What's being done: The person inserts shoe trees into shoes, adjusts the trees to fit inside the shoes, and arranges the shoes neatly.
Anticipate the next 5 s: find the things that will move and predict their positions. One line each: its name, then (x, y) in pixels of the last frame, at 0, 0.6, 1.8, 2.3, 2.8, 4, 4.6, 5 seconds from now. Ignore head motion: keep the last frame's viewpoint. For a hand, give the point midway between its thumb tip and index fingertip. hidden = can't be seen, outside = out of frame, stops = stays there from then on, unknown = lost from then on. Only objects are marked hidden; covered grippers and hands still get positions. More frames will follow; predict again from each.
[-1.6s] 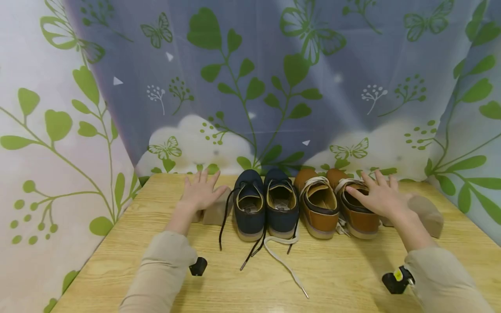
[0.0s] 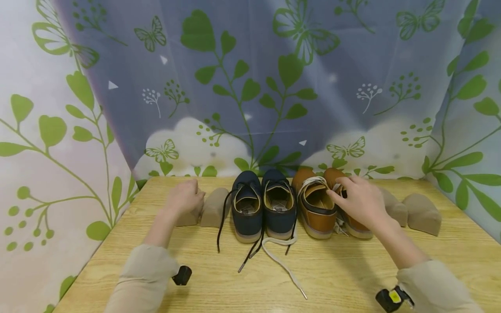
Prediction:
beige shoe tree: (189, 213) (189, 213) (189, 213) (192, 203) (193, 203) (195, 202) (193, 194) (191, 190)
left hand: (203, 192) (195, 197) (192, 202) (193, 205) (192, 210) (190, 208) (182, 196) (181, 189)
right hand: (328, 186) (310, 197) (270, 205) (260, 213) (259, 215) stops

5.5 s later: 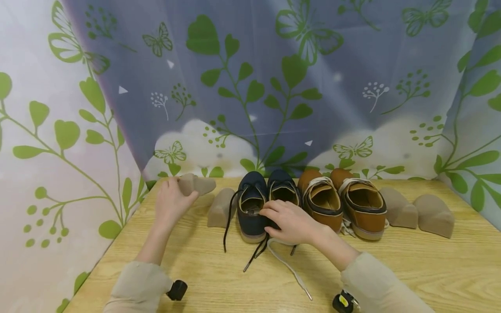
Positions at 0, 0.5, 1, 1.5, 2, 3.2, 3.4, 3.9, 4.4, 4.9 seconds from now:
beige shoe tree: (196, 185) (205, 178) (215, 176) (221, 178) (229, 181) (242, 189) (243, 190) (245, 193) (245, 197) (246, 199)
left hand: (190, 184) (199, 177) (211, 173) (214, 174) (222, 176) (239, 182) (240, 183) (243, 189) (244, 195) (244, 196)

